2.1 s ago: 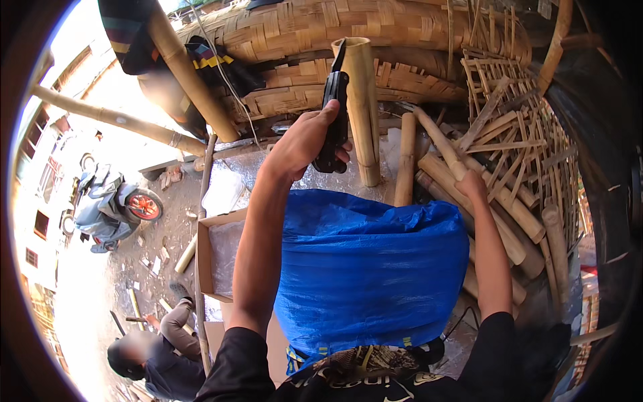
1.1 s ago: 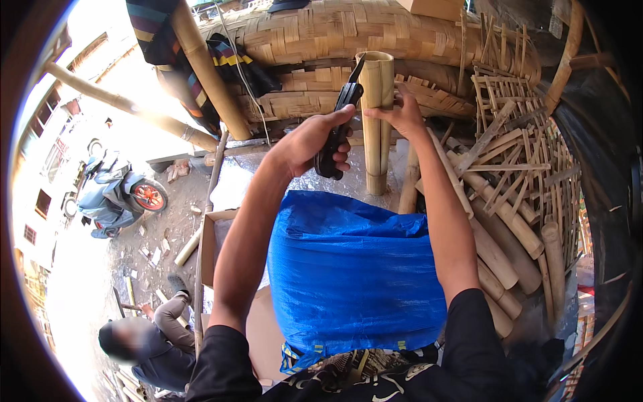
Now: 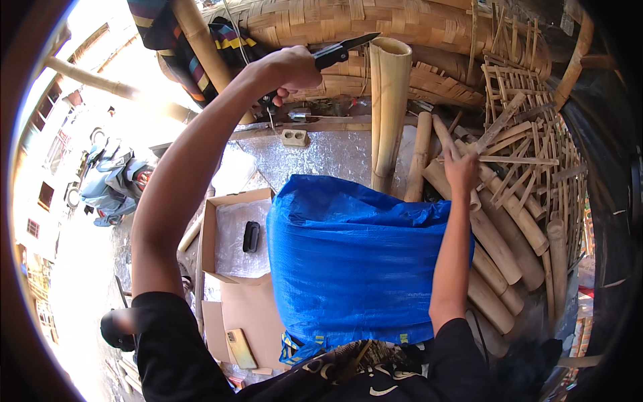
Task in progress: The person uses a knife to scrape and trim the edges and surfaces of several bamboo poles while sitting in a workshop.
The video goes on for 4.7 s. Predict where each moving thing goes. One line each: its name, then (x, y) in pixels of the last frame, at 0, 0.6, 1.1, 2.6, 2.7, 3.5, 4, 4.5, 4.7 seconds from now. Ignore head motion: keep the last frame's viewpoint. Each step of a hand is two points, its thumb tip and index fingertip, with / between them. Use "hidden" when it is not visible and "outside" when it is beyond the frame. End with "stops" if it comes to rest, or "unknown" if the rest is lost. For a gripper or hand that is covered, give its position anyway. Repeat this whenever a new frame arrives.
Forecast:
black folding knife: (316, 62) (323, 48) (311, 56) (350, 67) (344, 76) (336, 94) (343, 98) (344, 82) (357, 82)
thick split bamboo tube: (388, 113) (394, 111) (373, 111) (376, 120) (368, 126) (368, 117) (382, 119) (395, 115) (404, 115)
slim bamboo stick: (452, 157) (493, 81) (441, 40) (407, 90) (386, 103) (404, 71) (426, 67) (434, 65) (448, 50)
left hand: (307, 78)/(294, 83) (310, 62)/(301, 65) (298, 71)/(292, 73) (333, 84)/(322, 88) (327, 87)/(319, 93) (324, 105)/(312, 112) (329, 109)/(327, 103) (334, 101)/(328, 96) (339, 96)/(338, 92)
right hand: (445, 155)/(468, 154) (486, 123)/(490, 124) (439, 44)/(460, 56) (417, 119)/(431, 127) (410, 135)/(423, 142) (414, 87)/(431, 92) (454, 115)/(471, 110) (459, 110)/(475, 109) (453, 89)/(463, 101)

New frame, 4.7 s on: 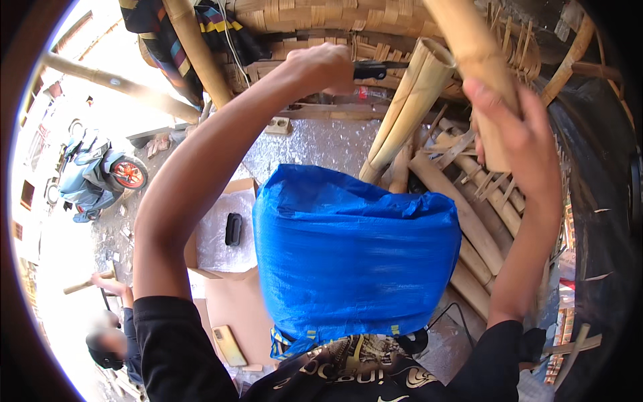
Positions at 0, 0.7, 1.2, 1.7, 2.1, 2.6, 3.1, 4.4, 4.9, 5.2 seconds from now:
black folding knife: (350, 70) (361, 78) (367, 77) (337, 73) (342, 81) (369, 73) (350, 59) (340, 70) (340, 44) (347, 55)
thick split bamboo tube: (408, 109) (406, 121) (405, 124) (387, 116) (392, 114) (400, 106) (397, 101) (404, 113) (395, 112) (398, 112)
slim bamboo stick: (474, 52) (429, 84) (436, 91) (398, 73) (401, 63) (421, 71) (428, 67) (458, 74) (441, 57) (448, 61)
left hand: (331, 84)/(328, 80) (353, 94)/(346, 89) (365, 86)/(345, 87) (320, 81)/(320, 73) (342, 85)/(315, 83) (336, 79)/(337, 69) (313, 50)/(322, 59) (287, 31)/(294, 66) outside/(302, 27) (310, 18)/(308, 47)
right hand: (463, 88)/(465, 99) (433, 118)/(452, 127) (444, 112)/(459, 128) (405, 110)/(425, 121) (396, 107)/(406, 128) (417, 111)/(420, 128) (426, 103)/(430, 119) (456, 100)/(468, 118) (436, 84)/(455, 99) (445, 89)/(457, 108)

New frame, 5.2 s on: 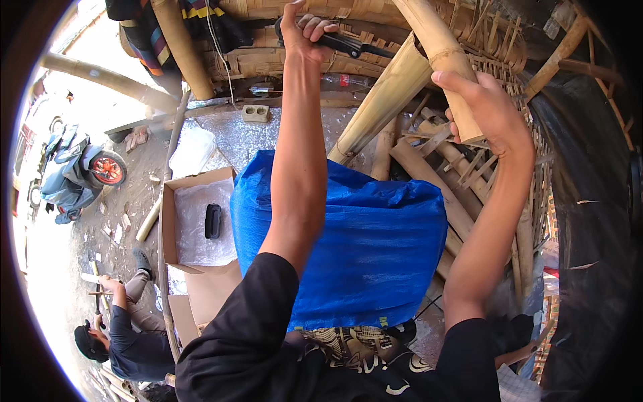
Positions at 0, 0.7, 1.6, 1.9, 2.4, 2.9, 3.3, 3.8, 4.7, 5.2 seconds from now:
black folding knife: (335, 40) (318, 42) (286, 52) (276, 56) (287, 55) (284, 37) (299, 35) (298, 36) (291, 48) (301, 53)
thick split bamboo tube: (385, 98) (378, 86) (346, 86) (337, 81) (344, 85) (343, 83) (352, 85) (351, 84) (336, 90) (336, 96)
slim bamboo stick: (442, 48) (456, 50) (396, 135) (416, 109) (412, 94) (410, 76) (422, 58) (410, 22) (352, 63) (365, 67)
left hand: (299, 2)/(295, 31) (279, 5)/(284, 17) (249, 13)/(248, 44) (243, 17)/(249, 33) (245, 18)/(246, 46) outside/(252, 12) outside/(274, 8) outside/(271, 5) (204, 87)/(263, 49) (213, 83)/(266, 54)
right hand: (438, 75)/(448, 95) (449, 73)/(443, 83) (400, 180)/(400, 185) (406, 175)/(405, 181) (409, 152)/(420, 148) (409, 127)/(421, 130) (416, 104)/(425, 117) (375, 51)/(398, 70) (350, 109)/(372, 119) (362, 114)/(376, 123)

